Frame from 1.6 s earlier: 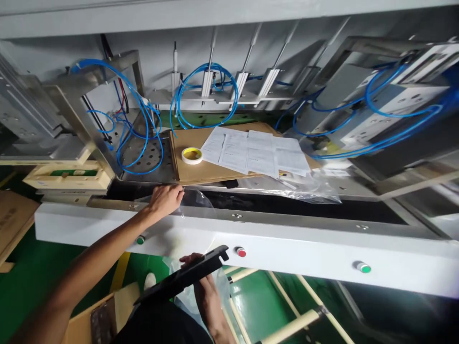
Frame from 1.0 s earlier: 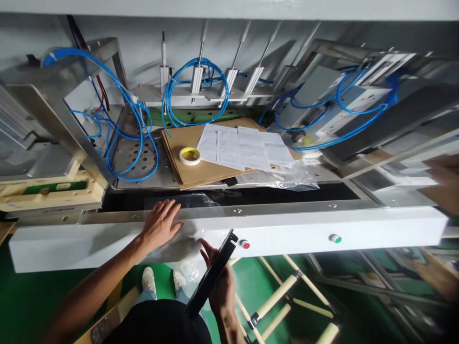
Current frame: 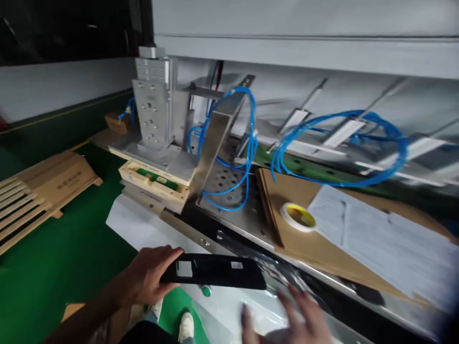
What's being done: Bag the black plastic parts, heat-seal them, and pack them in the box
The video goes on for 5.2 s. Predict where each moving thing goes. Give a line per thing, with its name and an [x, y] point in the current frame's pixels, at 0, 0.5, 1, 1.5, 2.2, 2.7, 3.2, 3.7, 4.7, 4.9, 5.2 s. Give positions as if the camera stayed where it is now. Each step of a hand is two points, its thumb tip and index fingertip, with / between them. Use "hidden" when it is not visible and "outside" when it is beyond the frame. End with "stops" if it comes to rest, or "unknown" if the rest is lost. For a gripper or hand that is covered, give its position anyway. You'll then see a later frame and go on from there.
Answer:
long black plastic part: [214, 270] [153, 198] [153, 184] [153, 173] [153, 181] [153, 181] [153, 181] [153, 181] hidden hidden hidden
empty clear plastic bag: [269, 308] [269, 308] [269, 308] [269, 308] [269, 308] [269, 308] [269, 308] [269, 308] outside [300, 340] outside
left hand: [175, 281]/[186, 253] [124, 230]/[119, 212] [142, 270]/[148, 250] [143, 224]/[148, 218] [129, 197]/[126, 184] [185, 327]/[196, 313] outside/[201, 322] [209, 342]/[204, 312] [222, 320]/[230, 324] [215, 322]/[225, 327] [221, 322]/[231, 327]
right hand: [240, 291]/[268, 276] [162, 212]/[167, 193] unknown

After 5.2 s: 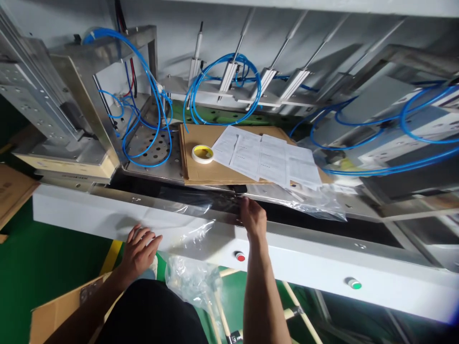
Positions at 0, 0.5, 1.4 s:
left hand: [154, 238]/[161, 238] [155, 246]/[157, 237] [157, 225]/[151, 215]
right hand: [244, 197]/[240, 199] [197, 235]/[208, 209] [198, 237]/[209, 208]

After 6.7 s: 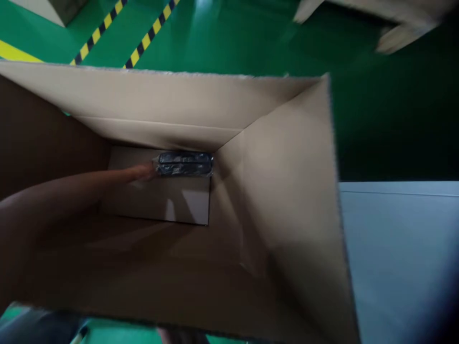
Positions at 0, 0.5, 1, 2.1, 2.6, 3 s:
black plastic part in a clear bag: [183, 169] [172, 178] [110, 226] hidden hidden hidden

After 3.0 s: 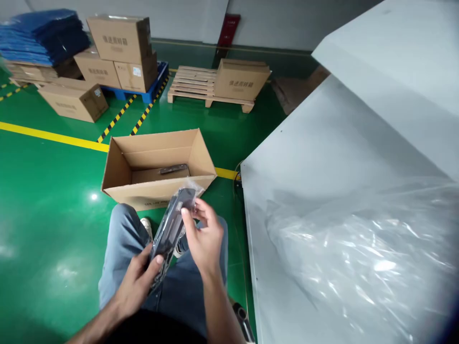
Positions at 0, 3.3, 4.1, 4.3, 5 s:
black plastic part in a clear bag: [171, 232] [144, 202] [161, 221] [158, 221] [141, 205]
left hand: [160, 248]/[164, 245] [131, 212]/[152, 215] [154, 225]/[164, 229] [153, 218]/[163, 225] [137, 210]/[148, 218]
right hand: [192, 207]/[196, 199] [182, 241]/[180, 245] [177, 232]/[173, 229] [189, 231]/[185, 231] [171, 240]/[173, 250]

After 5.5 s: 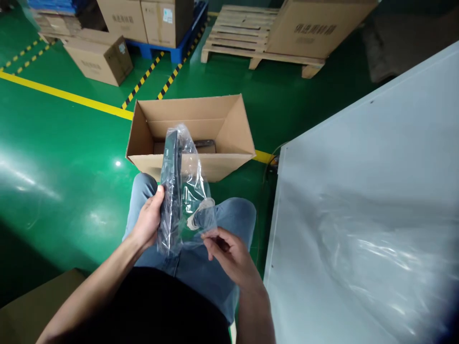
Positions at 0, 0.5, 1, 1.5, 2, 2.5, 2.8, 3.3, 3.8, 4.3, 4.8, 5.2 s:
black plastic part in a clear bag: [172, 191] [192, 215] [183, 222] [179, 232] [179, 231] [188, 233] [178, 243] [182, 239] [179, 245] [181, 239] [184, 237] [183, 235]
left hand: [164, 182]/[177, 196] [188, 212]/[190, 205] [191, 210]/[189, 217] [184, 209]/[191, 229] [181, 215]/[191, 231] [192, 223]/[195, 220] [184, 226]/[189, 238] [190, 223]/[193, 232] [185, 228]/[186, 245] [188, 224]/[193, 228] stops
right hand: [206, 236]/[204, 237] [213, 209]/[205, 203] [228, 211]/[217, 207] [228, 212]/[216, 208] [235, 221]/[223, 214] [215, 216]/[221, 201] [216, 217]/[215, 216] [215, 217]/[223, 198] [216, 211]/[219, 215] [213, 214]/[223, 201] [227, 208]/[226, 206] [222, 207]/[220, 206]

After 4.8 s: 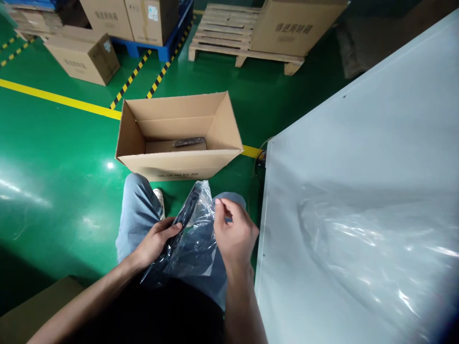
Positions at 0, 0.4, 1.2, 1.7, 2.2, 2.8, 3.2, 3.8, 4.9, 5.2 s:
black plastic part in a clear bag: [176, 233] [176, 231] [173, 248] [175, 240] [181, 246] [180, 251] [182, 252] [183, 247] [191, 242] [180, 240]
left hand: [182, 221]/[183, 220] [183, 220]/[184, 220] [174, 234]/[177, 246] [176, 229]/[183, 233] [184, 225]/[184, 208] [189, 212]/[192, 216] [182, 206]/[179, 208] [176, 204]/[177, 206] [188, 228]/[185, 212] [179, 219]/[178, 203]
right hand: [216, 201]/[216, 200] [212, 202]/[210, 200] [235, 212]/[234, 213] [247, 223]/[236, 202] [214, 208]/[202, 210] [213, 220]/[202, 219] [214, 225]/[203, 225] [227, 225]/[208, 228] [235, 211]/[217, 206] [251, 200]/[233, 202]

